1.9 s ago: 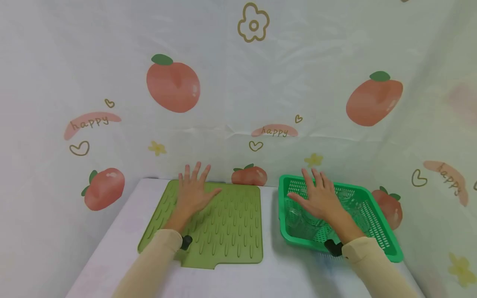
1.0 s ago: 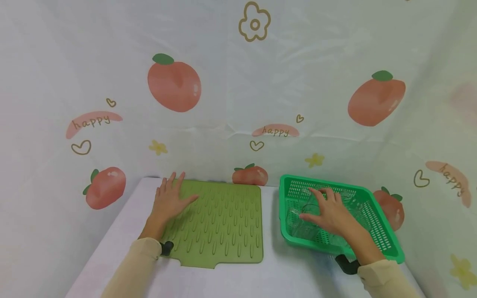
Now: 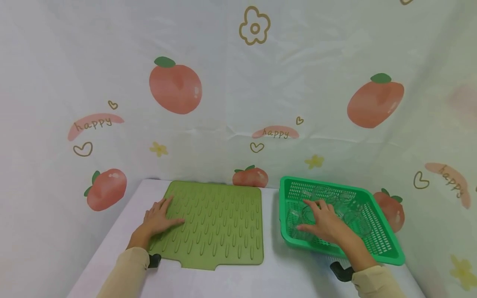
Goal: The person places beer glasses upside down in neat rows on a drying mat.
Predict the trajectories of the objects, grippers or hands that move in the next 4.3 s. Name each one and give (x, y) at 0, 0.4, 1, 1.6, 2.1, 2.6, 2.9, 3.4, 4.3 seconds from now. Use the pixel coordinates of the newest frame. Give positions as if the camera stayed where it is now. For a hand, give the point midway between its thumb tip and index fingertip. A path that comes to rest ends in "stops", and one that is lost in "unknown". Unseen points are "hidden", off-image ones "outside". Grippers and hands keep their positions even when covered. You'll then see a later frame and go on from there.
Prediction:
clear glass beer mug: (303, 222) (303, 222) (305, 220) (311, 203) (296, 196) (278, 193) (269, 191) (252, 189) (220, 193)
right hand: (299, 216) (299, 219) (301, 211) (314, 192) (308, 188) (293, 187) (285, 187) (266, 188) (233, 191)

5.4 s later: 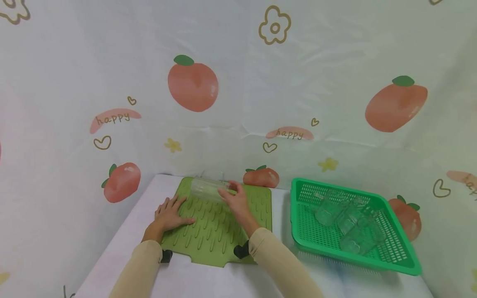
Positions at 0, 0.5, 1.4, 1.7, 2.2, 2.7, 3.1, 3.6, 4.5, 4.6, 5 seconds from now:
clear glass beer mug: (211, 190) (207, 190) (200, 190) (198, 190) (199, 190) (198, 189) (196, 188) (203, 187) (206, 183) (205, 183) (198, 183)
right hand: (221, 186) (217, 186) (212, 187) (211, 189) (206, 196) (198, 197) (196, 196) (202, 193) (203, 189) (202, 189) (197, 187)

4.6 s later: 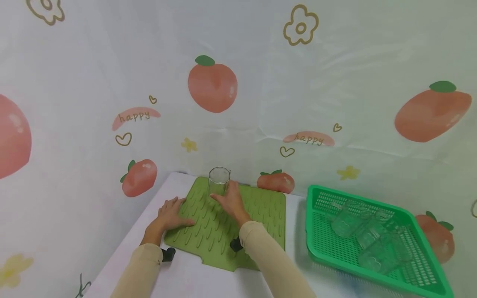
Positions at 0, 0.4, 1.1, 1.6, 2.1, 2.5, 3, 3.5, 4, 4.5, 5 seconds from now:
clear glass beer mug: (219, 184) (212, 183) (208, 186) stops
right hand: (216, 190) (211, 187) (208, 189) (208, 188) (209, 190) (212, 191) (219, 190) (232, 191) (258, 187) (284, 186) (310, 190)

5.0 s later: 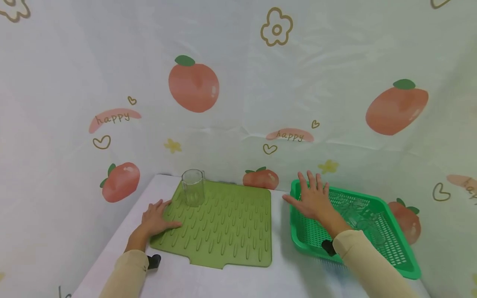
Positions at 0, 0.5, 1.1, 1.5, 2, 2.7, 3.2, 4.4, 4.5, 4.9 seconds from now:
clear glass beer mug: (329, 212) (329, 212) (329, 212) (329, 212) (330, 211) (329, 205) (328, 198) (317, 186) (315, 186) (306, 187)
right hand: (292, 185) (312, 189) (325, 196) (326, 201) (327, 202) (329, 195) (331, 190) (332, 180) (331, 180) (320, 183)

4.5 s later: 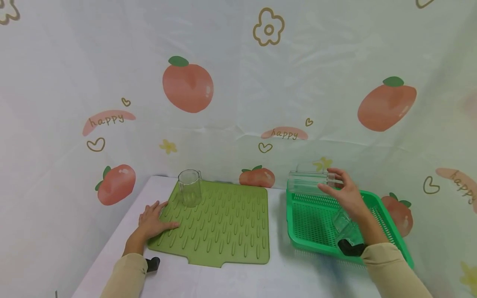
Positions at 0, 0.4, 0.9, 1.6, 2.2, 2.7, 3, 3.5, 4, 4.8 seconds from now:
clear glass beer mug: (310, 183) (301, 184) (290, 184) (275, 185) (261, 185) (246, 187) (241, 189) (237, 192) (235, 194) (232, 194)
left hand: (169, 215) (169, 215) (168, 215) (169, 215) (169, 215) (168, 215) (167, 212) (166, 194) (192, 184) (219, 190)
right hand: (325, 177) (315, 179) (302, 181) (286, 182) (271, 183) (256, 183) (252, 185) (248, 188) (246, 191) (244, 192)

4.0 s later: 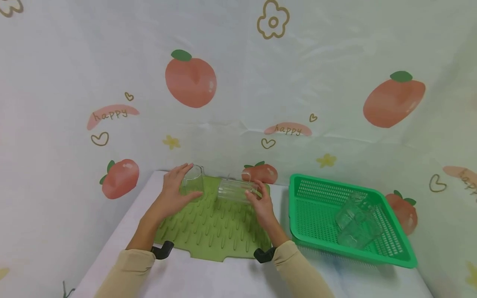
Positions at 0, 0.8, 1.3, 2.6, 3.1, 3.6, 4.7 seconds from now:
left hand: (194, 180) (221, 186) (222, 188) (229, 190) (213, 179) (189, 175) (179, 202)
right hand: (249, 187) (247, 188) (249, 188) (230, 198) (234, 191) (237, 187) (241, 187)

